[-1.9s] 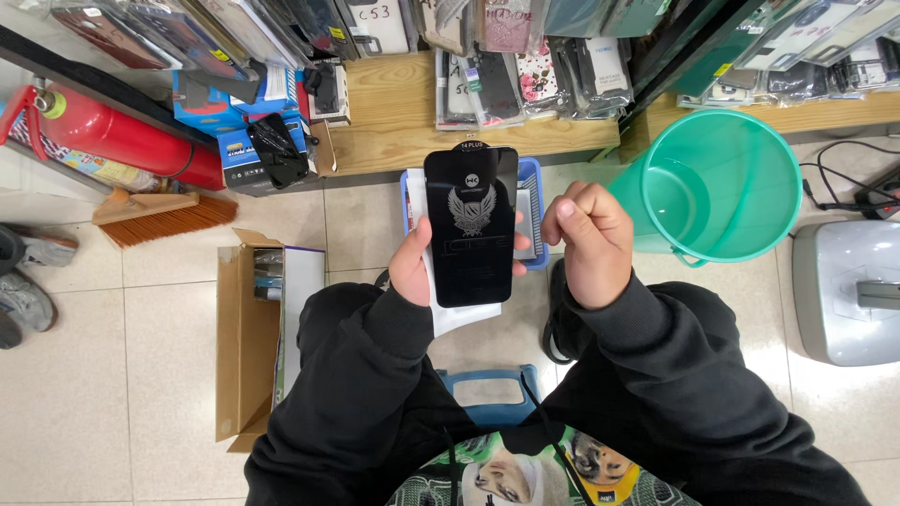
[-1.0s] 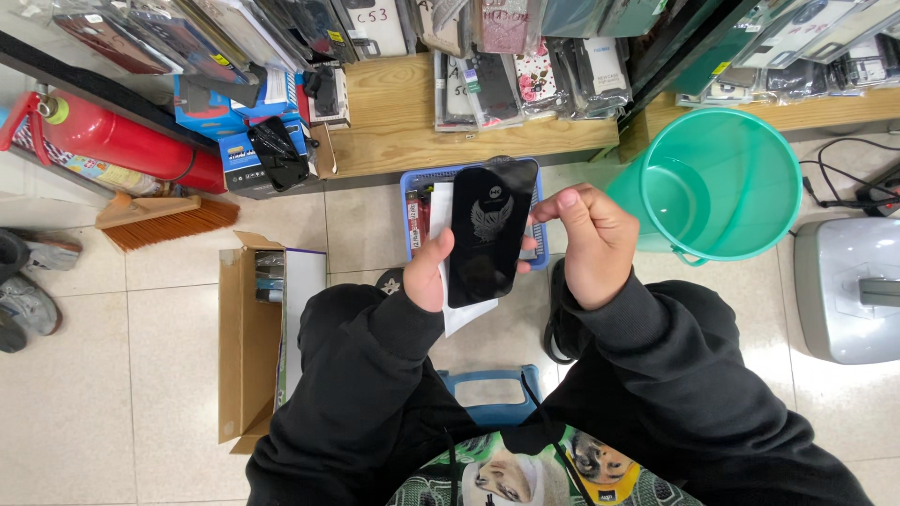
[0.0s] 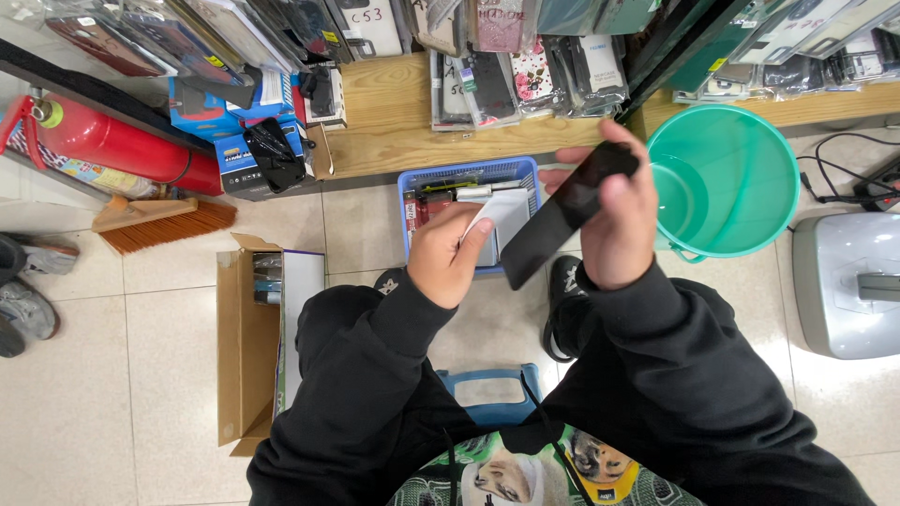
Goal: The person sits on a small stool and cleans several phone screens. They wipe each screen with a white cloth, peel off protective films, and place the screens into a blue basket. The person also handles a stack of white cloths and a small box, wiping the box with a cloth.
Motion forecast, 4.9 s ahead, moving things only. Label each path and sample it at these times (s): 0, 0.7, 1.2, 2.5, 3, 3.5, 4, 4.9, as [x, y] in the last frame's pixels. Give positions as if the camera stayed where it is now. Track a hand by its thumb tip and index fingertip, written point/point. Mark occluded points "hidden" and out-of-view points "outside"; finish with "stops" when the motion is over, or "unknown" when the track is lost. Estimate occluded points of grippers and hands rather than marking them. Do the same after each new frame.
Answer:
black screen protector with eagle logo: [568, 214] [558, 243] [592, 191] [565, 192] [541, 206] [523, 222] hidden hidden
white paper sleeve with blue handwriting: [488, 225] [486, 231] [484, 248] [478, 241] [486, 242] [495, 241] [475, 269] [471, 245]
left hand: [483, 221]/[499, 213] [493, 228]/[496, 223] [486, 221]/[490, 218] [488, 225]/[499, 221] [497, 232]/[507, 223] [506, 235]/[514, 230] [483, 215]/[484, 215] [462, 206]/[455, 204]
right hand: [615, 180]/[608, 127] [606, 210]/[566, 149] [672, 153]/[634, 125] [626, 156]/[635, 132] [577, 172]/[614, 136] [555, 185]/[598, 138] [488, 245]/[487, 201] [472, 286]/[469, 268]

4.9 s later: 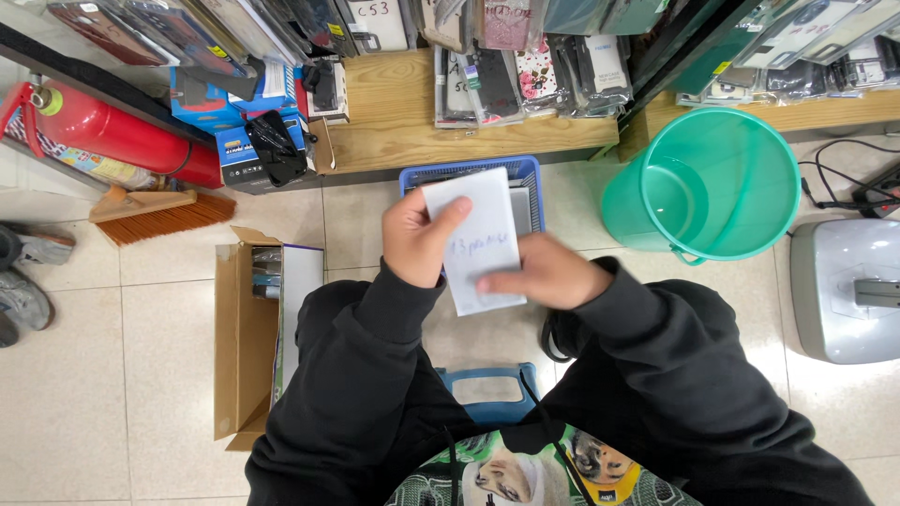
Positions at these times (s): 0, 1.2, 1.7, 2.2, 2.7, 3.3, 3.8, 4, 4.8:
white paper sleeve with blue handwriting: [475, 242] [514, 241] [478, 219] [515, 156] [485, 227] [478, 227] stops
left hand: [467, 202]/[461, 200] [505, 227]/[479, 241] [464, 215]/[454, 218] [383, 208]/[358, 181] [386, 213]/[383, 193] [399, 210]/[406, 197] [421, 207]/[430, 200] [422, 207]/[431, 201] [427, 213]/[436, 207]
right hand: [476, 283]/[472, 264] [547, 184]/[546, 208] [500, 220]/[499, 223] [506, 216]/[513, 202] [489, 246]/[496, 243] [484, 243]/[501, 247] [461, 236]/[487, 207] [477, 217]/[499, 206] [502, 242]/[529, 223]

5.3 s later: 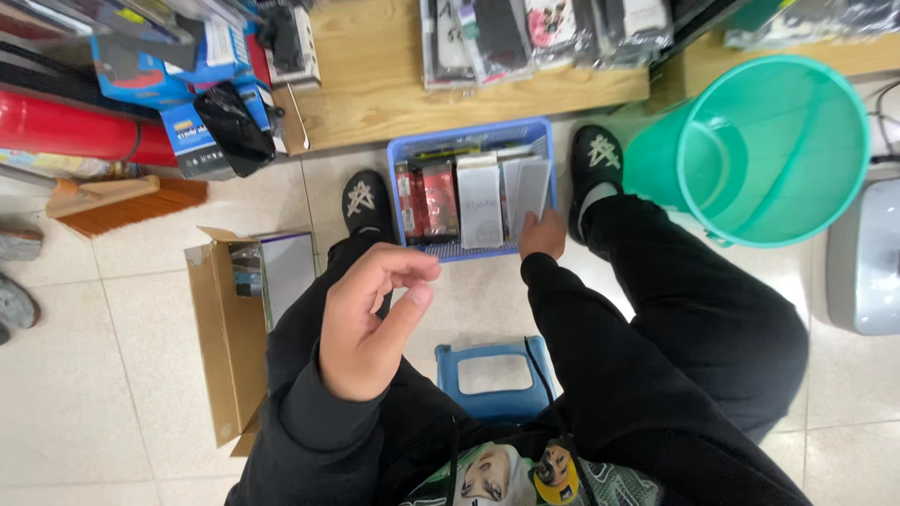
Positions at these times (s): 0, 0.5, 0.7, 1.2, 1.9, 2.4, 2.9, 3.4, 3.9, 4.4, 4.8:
plain white paper sleeve: [530, 197] [482, 43] [451, 89] [443, 151] [428, 200] [497, 306] [507, 313] [509, 297] [484, 270] [451, 244] [421, 234]
dark screen protector with pale backing: hidden hidden hidden hidden [422, 210] [527, 326] [609, 158] [515, 304] [488, 302] [452, 283] [412, 264]
left hand: [425, 286]/[434, 264] [399, 223]/[371, 184] [394, 106]/[402, 53] [344, 90]/[509, 89] [358, 188]/[483, 170] [430, 250]/[619, 299] [470, 266]/[538, 265] [442, 241]/[574, 242] [421, 256]/[521, 221] [359, 213]/[490, 192] [307, 193]/[456, 189]
right hand: [530, 212]/[541, 217] [515, 68]/[507, 80] [513, 136]/[493, 151] [456, 230]/[462, 254] [525, 253]/[498, 230] [649, 260]/[478, 135] [758, 50]/outside [578, 181]/[491, 131] [548, 320]/[530, 172] [488, 404]/[432, 316] [475, 471]/[407, 399]

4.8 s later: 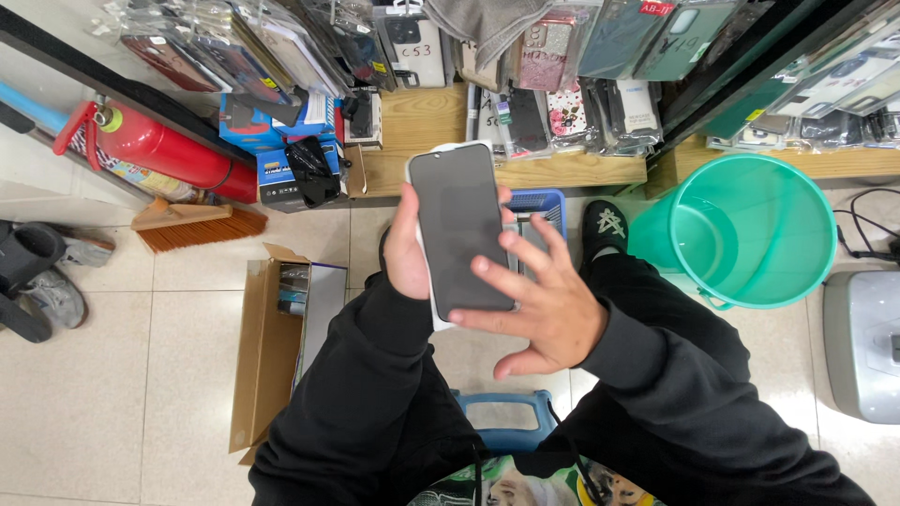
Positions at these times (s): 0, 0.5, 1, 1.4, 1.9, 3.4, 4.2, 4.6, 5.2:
plain white paper sleeve: [458, 245] [506, 282] [464, 240] [498, 272] [492, 266] [497, 277] [497, 243] [453, 218] [420, 201]
dark screen protector with pale backing: [463, 233] [517, 285] [468, 237] [508, 270] [501, 263] [508, 277] [505, 242] [461, 218] [427, 200]
left hand: [402, 178]/[499, 184] [486, 248]/[547, 234] [416, 192]/[503, 197] [469, 217]/[521, 206] [461, 213]/[521, 210] [481, 235]/[541, 234] [475, 203]/[495, 179] [410, 172]/[481, 161] [358, 159]/[422, 136]
right hand: [495, 383]/[450, 323] [556, 285]/[520, 211] [486, 384]/[441, 324] [527, 312]/[487, 244] [541, 299]/[519, 218] [541, 269]/[516, 197] [551, 228]/[541, 161] [523, 269]/[502, 213] [486, 346]/[454, 279]

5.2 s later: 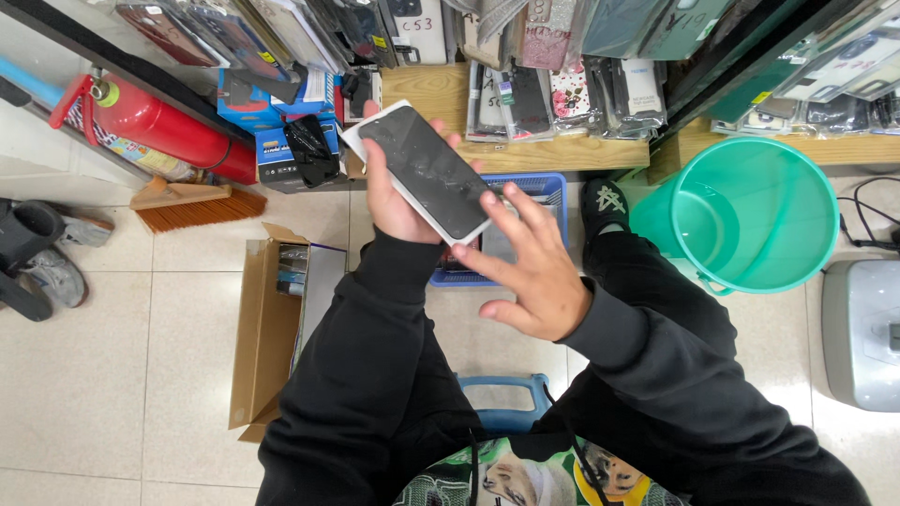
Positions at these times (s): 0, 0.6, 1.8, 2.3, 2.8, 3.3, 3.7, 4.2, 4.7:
plain white paper sleeve: [419, 174] [416, 183] [438, 205] [491, 245] [484, 236] [463, 217] [468, 224] [477, 231] [492, 215]
dark screen protector with pale backing: [426, 173] [419, 181] [461, 200] [509, 244] [510, 232] [478, 216] [477, 231] [485, 239] [499, 211]
left hand: [357, 128]/[422, 107] [345, 143]/[387, 102] [432, 163]/[433, 117] [518, 250]/[523, 162] [503, 257]/[514, 160] [441, 200]/[500, 157] [436, 182]/[498, 175] [449, 200]/[499, 192] [471, 174]/[489, 179]
right hand: [483, 318]/[452, 251] [496, 287]/[477, 227] [506, 342]/[465, 286] [536, 293]/[509, 224] [584, 236]/[564, 161] [568, 198]/[571, 227] [559, 196]/[566, 229] [551, 205]/[543, 209] [514, 220]/[547, 161]

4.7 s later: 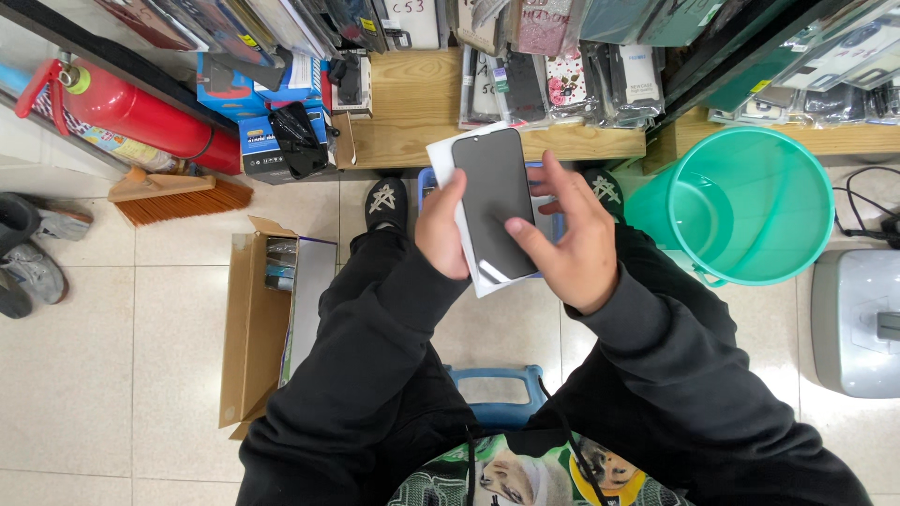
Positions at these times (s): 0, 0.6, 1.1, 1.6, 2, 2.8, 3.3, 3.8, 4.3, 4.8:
plain white paper sleeve: [488, 211] [496, 200] [497, 214] [502, 192] [497, 191] [509, 220] [515, 230] [512, 238] [464, 213] [515, 215]
dark screen protector with pale backing: [496, 208] [566, 189] [624, 197] [636, 188] [657, 166] [610, 169] [534, 205] hidden hidden hidden
left hand: [466, 168]/[485, 173] [484, 179]/[492, 180] [494, 176]/[487, 196] [502, 196]/[499, 190] [478, 197]/[502, 191] [512, 210]/[524, 198] [518, 205]/[511, 218] [516, 188]/[511, 211] [406, 125]/[427, 136] [504, 188]/[491, 199]
right hand: [512, 217]/[547, 155] [569, 207]/[610, 118] [694, 199]/[593, 137] [693, 180]/[605, 110] [714, 162]/[708, 87] [630, 174]/[739, 106] [548, 204]/[559, 148] [527, 220]/[529, 180] [468, 276]/[473, 295] [496, 223]/[494, 245]

